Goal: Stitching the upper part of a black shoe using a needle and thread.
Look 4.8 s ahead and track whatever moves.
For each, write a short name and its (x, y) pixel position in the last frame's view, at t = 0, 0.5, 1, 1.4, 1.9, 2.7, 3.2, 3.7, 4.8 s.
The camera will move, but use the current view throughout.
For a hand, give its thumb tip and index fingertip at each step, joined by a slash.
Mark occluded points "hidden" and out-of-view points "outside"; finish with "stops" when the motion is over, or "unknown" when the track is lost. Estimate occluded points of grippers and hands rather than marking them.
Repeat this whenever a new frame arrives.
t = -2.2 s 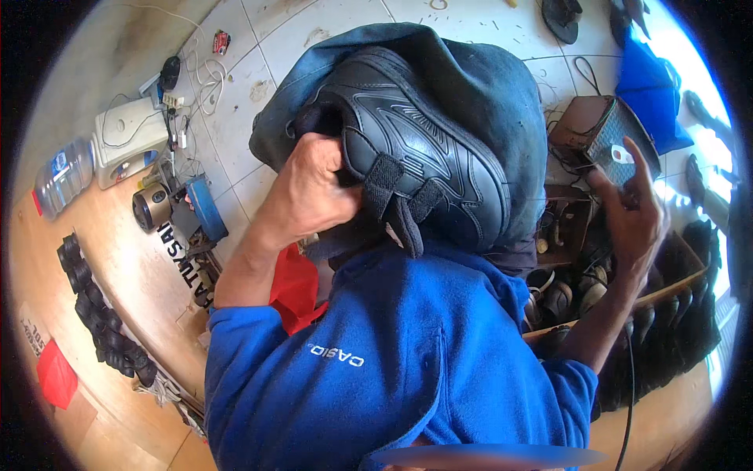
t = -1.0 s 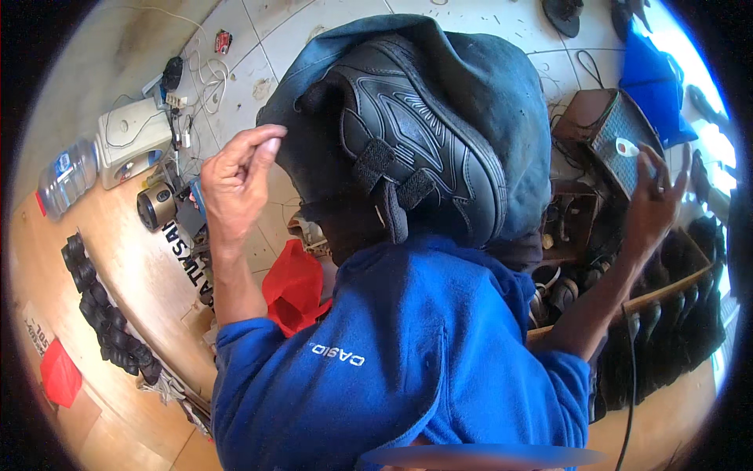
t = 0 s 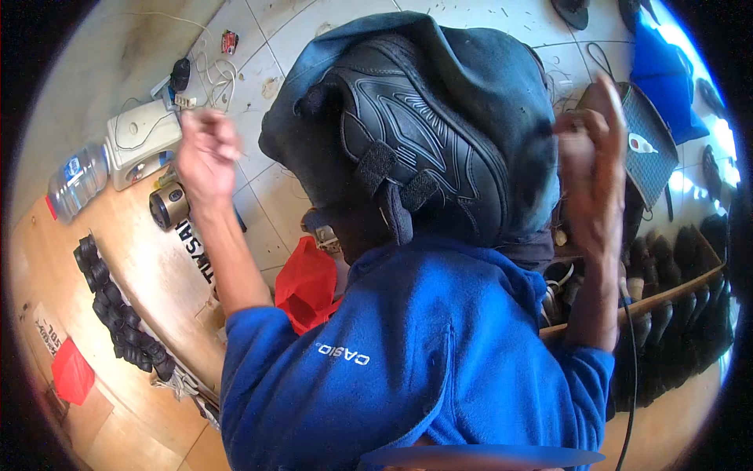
black velcro sneaker: (416, 139) (414, 141) (416, 134) (414, 135) (402, 131) (417, 135) (426, 138) (411, 136) (409, 140)
stitching awl: (579, 130) (531, 202) (530, 201) (529, 199) (508, 181) (525, 177) (535, 175) (521, 179) (586, 213)
left hand: (196, 127)/(221, 119) (410, 187)/(416, 130) (413, 179)/(420, 126) (412, 182)/(421, 133) (413, 171)/(433, 131) (327, 184)/(318, 152) (370, 156)/(385, 144) (433, 222)/(446, 166) (420, 179)/(390, 155)
right hand: (549, 146)/(569, 87) (537, 213)/(538, 196) (540, 216)/(537, 197) (544, 211)/(537, 193) (515, 192)/(504, 175) unknown

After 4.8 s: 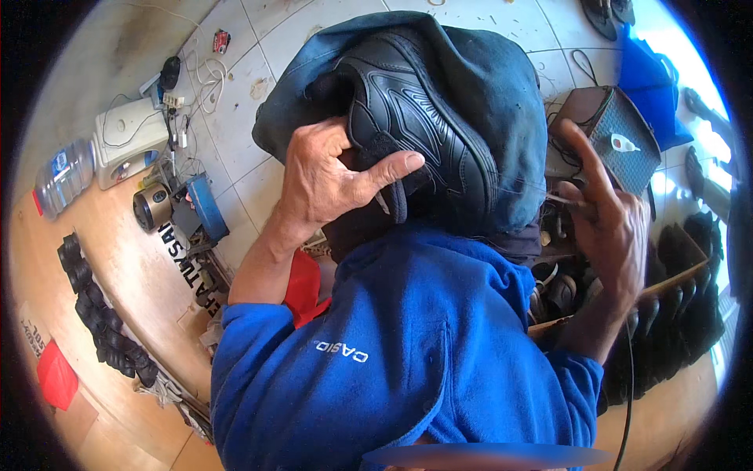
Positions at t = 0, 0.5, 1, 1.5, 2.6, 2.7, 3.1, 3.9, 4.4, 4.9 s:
black velcro sneaker: (412, 125) (411, 123) (411, 123) (411, 123) (408, 118) (418, 123) (456, 129) (460, 124) (433, 121) (448, 121)
stitching awl: (576, 205) (622, 181) (513, 170) (547, 167) (494, 169) (513, 169) (546, 163) (543, 167) (523, 169) (560, 177)
thin sewing thread: (524, 194) (291, 118) (247, 121) hidden hidden hidden hidden (341, 180) (442, 176) (507, 178)
left hand: (419, 164)/(390, 142) (256, 129)/(256, 117) (187, 93)/(191, 107) (318, 146)/(343, 115) (404, 183)/(420, 122) (360, 149)/(372, 118) (211, 190)/(213, 190) (294, 136)/(320, 133) (445, 227)/(453, 155) (431, 222)/(430, 175)
right hand: (576, 196)/(569, 132) (599, 165)/(660, 128) (499, 175)/(536, 87) (546, 177)/(558, 149) (502, 181)/(491, 161) (519, 176)/(511, 158) (543, 163)/(544, 149) (539, 165)/(540, 152) (520, 174)/(515, 133) (532, 173)/(555, 124)

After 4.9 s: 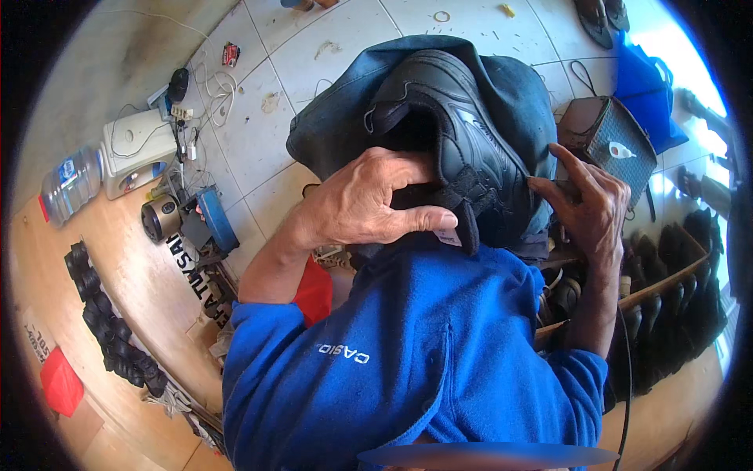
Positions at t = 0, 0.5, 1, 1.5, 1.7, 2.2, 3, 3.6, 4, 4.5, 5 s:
black velcro sneaker: (465, 144) (446, 144) (454, 147) (450, 145) (450, 145) (450, 145) (440, 141) (418, 140) (458, 139) (470, 138) (469, 137)
stitching awl: (559, 185) (595, 194) (606, 235) (636, 202) (636, 185) (599, 158) (521, 197) (491, 185) (533, 185) stops
thin sewing thread: (513, 189) (547, 189) (555, 207) (329, 133) (305, 124) (288, 122) hidden hidden (261, 172) (285, 181) (322, 196)
left hand: (454, 231)/(449, 191) (422, 209)/(372, 190) (422, 205)/(391, 174) (284, 144)/(285, 141) (219, 116)/(231, 121) (229, 113)/(258, 112) (447, 182)/(444, 149) (434, 183)/(432, 150) (223, 163)/(242, 157) (351, 214)/(359, 190) (321, 191)/(334, 191)
right hand: (534, 183)/(553, 139) (579, 184)/(596, 147) (580, 214)/(592, 129) (633, 196)/(652, 142) (654, 157)/(662, 125) (595, 134)/(602, 121) (525, 209)/(525, 191) (510, 207)/(490, 178) (539, 192)/(529, 175) (541, 185)/(536, 173) (539, 188)/(536, 174)

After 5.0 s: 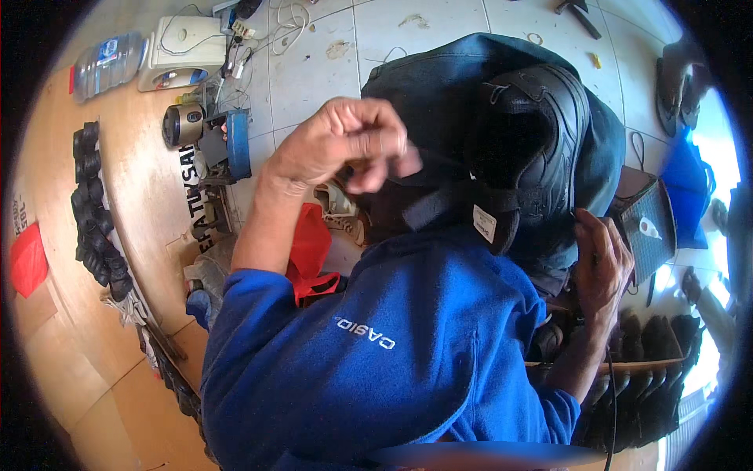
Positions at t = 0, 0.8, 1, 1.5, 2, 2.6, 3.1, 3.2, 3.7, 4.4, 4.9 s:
black velcro sneaker: (535, 155) (512, 150) (515, 152) (520, 151) (516, 151) (511, 149) (511, 149) (510, 146) (510, 143) (504, 141) (537, 158)
stitching awl: (581, 221) (570, 222) (617, 238) (604, 267) (604, 252) (652, 212) (633, 210) (562, 218) (553, 223) (545, 197) (575, 215)
thin sewing thread: (394, 147) (506, 189) (529, 200) (577, 226) (575, 228) (375, 97) hidden hidden hidden hidden hidden
left hand: (397, 140)/(406, 147) (492, 232)/(511, 177) (490, 223)/(484, 182) (484, 182)/(448, 151) (476, 177)/(441, 152) (285, 52)/(290, 65) (439, 134)/(455, 102) (497, 188)/(499, 147) (517, 183)/(513, 165) (503, 185)/(503, 162) (363, 112)/(372, 89)
right hand: (583, 228)/(585, 215) (558, 218)/(576, 179) (590, 219)/(634, 185) (591, 246)/(645, 212) (591, 236)/(608, 195) (674, 211)/(681, 188) (612, 221)/(631, 207) (574, 233)/(584, 216) (552, 235)/(559, 219) (553, 217)/(549, 189) (577, 220)/(576, 205)

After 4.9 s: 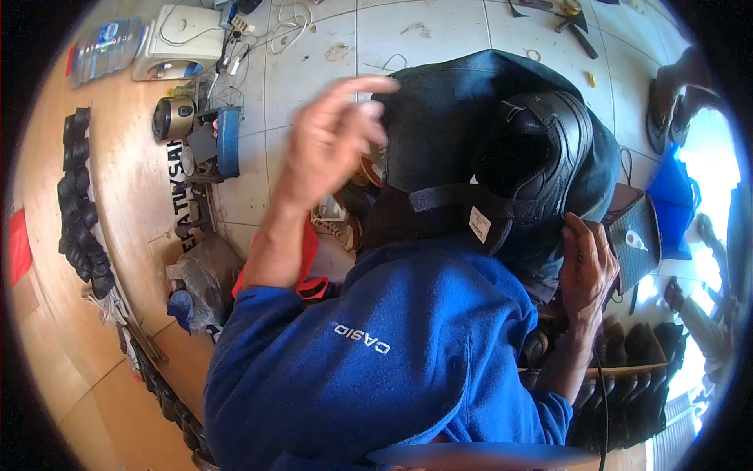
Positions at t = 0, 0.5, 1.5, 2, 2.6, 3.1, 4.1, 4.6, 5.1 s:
black velcro sneaker: (535, 171) (534, 169) (516, 160) stops
stitching awl: (572, 226) (570, 223) (573, 230) (595, 274) (588, 265) (642, 291) (549, 226) (550, 228) (542, 203)
thin sewing thread: hidden hidden hidden (570, 236) (567, 237) (447, 112) hidden hidden hidden
left hand: (377, 115)/(386, 93) (459, 187)/(471, 152) (507, 230)/(510, 161) (484, 194)/(466, 146) (499, 195)/(474, 152) (367, 81)/(376, 83) (526, 195)/(518, 166) (522, 196)/(518, 166) (516, 189)/(511, 159)
right hand: (573, 231)/(573, 217) (573, 230)/(575, 217) (566, 220)/(601, 189) (578, 256)/(629, 229) (574, 257)/(586, 213) (646, 282)/(679, 263) (547, 240)/(557, 226) (552, 250)/(555, 219) (550, 227)/(546, 196)

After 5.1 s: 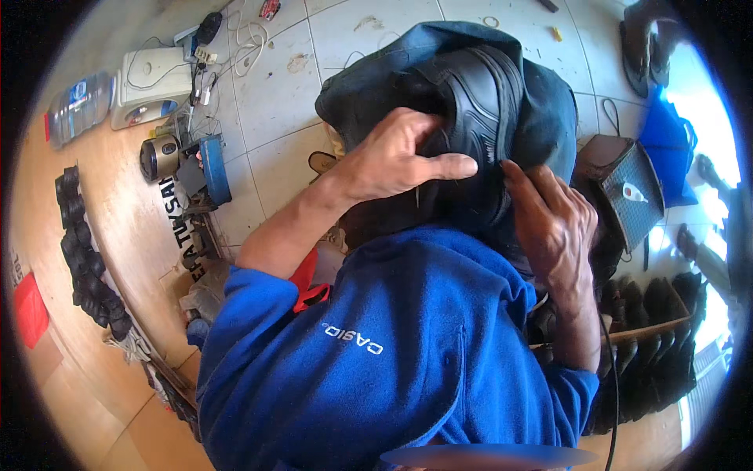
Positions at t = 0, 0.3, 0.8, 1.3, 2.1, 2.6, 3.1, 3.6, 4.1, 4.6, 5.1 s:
black velcro sneaker: (471, 132) (500, 140) (510, 145) (506, 145) (502, 144) (495, 142) (475, 135) stops
stitching awl: (511, 173) (543, 186) (550, 193) (547, 190) (544, 185) (539, 186) (528, 183) (521, 180) (537, 193) (586, 247) (552, 253)
left hand: (470, 165)/(466, 134) (256, 112)/(262, 108) (369, 169)/(380, 155) (297, 115)/(297, 87) (449, 156)/(465, 155) (373, 176)/(378, 155) (424, 162)/(434, 153) (436, 158)/(433, 150) (442, 169)/(438, 162) (418, 130)/(417, 125) (465, 165)/(434, 152)
right hand: (524, 198)/(513, 165) (547, 192)/(543, 175) (552, 196)/(549, 178) (548, 195)/(547, 179) (548, 189)/(545, 175) (544, 191)/(540, 175) (531, 191)/(531, 174) (519, 186)/(523, 175) (521, 185)/(541, 145) (562, 227)/(606, 186) (533, 227)/(563, 155)

